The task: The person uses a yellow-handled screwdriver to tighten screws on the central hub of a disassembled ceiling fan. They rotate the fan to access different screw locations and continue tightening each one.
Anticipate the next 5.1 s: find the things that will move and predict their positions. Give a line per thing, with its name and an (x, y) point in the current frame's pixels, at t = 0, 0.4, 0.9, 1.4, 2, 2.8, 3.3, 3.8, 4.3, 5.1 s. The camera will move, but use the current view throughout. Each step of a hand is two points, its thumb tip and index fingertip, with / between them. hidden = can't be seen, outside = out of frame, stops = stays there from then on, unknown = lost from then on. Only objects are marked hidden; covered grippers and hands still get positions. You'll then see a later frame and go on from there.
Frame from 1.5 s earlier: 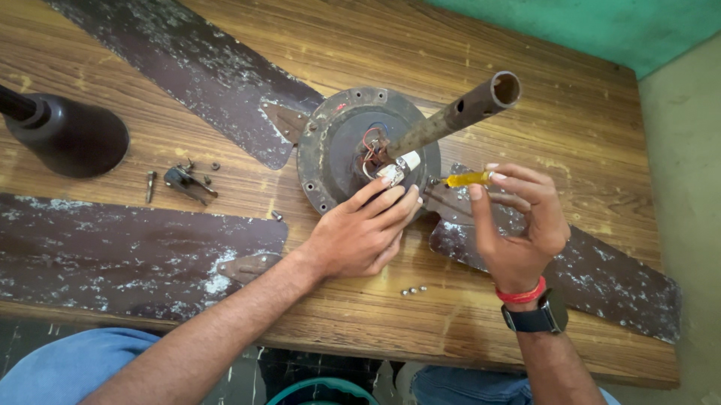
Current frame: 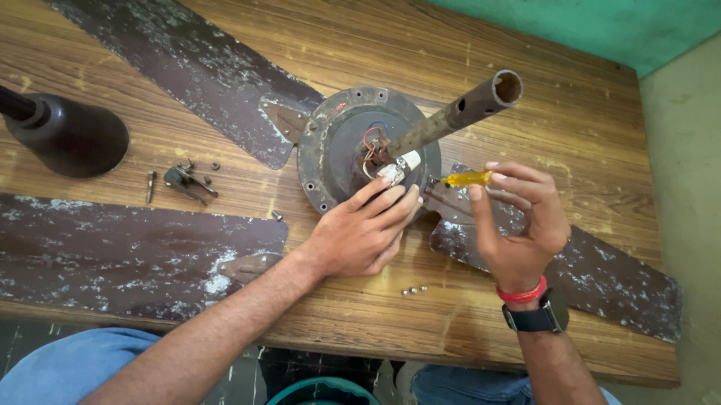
yellow-handled screwdriver: (464, 179) (464, 179) (464, 179) (463, 178) (463, 177) (466, 176) (468, 181) (475, 191) (480, 201) (480, 200)
ceiling fan motor hub with downrod: (370, 153) (369, 154) (370, 153) (370, 153) (369, 153) (370, 153) (371, 159) (374, 168) (377, 178) (379, 173)
left hand: (397, 240)/(411, 199) (395, 239)/(412, 198) (397, 238)/(413, 198) (397, 240)/(411, 199) (397, 239)/(412, 198) (397, 240)/(412, 199) (398, 241)/(416, 199) (404, 249)/(419, 208) (412, 251)/(425, 212) (409, 243)/(424, 207)
right hand: (475, 185)/(498, 179) (477, 183)/(497, 179) (477, 184)/(498, 177) (478, 183)/(498, 178) (479, 181)/(499, 175) (476, 183)/(500, 175) (480, 184)/(500, 176) (483, 193)/(502, 182) (489, 206)/(505, 193) (488, 207)/(503, 190)

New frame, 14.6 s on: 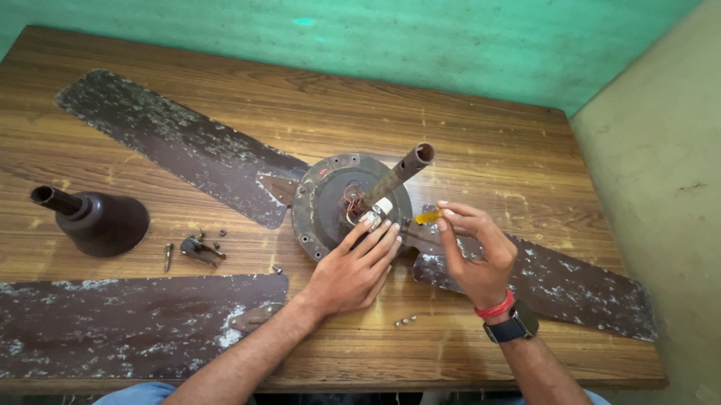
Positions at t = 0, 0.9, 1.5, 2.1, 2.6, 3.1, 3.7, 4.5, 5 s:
left hand: (387, 271)/(394, 237) (387, 270)/(394, 237) (387, 271)/(395, 238) (386, 270)/(395, 237) (386, 270)/(394, 237) (386, 270)/(394, 237) (387, 271)/(395, 237) (388, 270)/(395, 237) (394, 260)/(371, 219)

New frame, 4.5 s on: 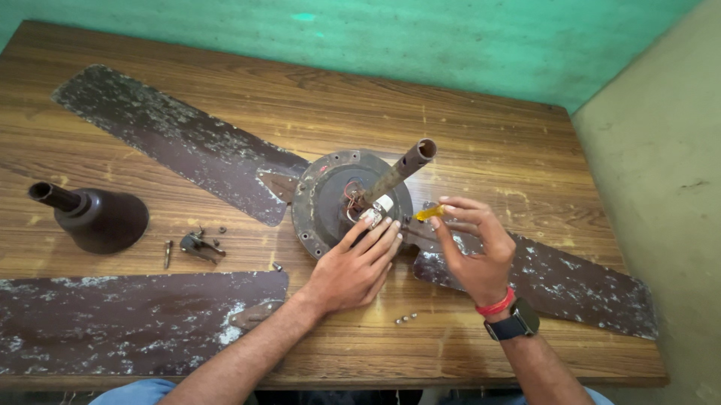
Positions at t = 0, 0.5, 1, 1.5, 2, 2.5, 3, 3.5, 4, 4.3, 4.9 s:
left hand: (388, 267)/(395, 234) (394, 257)/(371, 216) (391, 239)/(352, 165) (397, 254)/(349, 174) stops

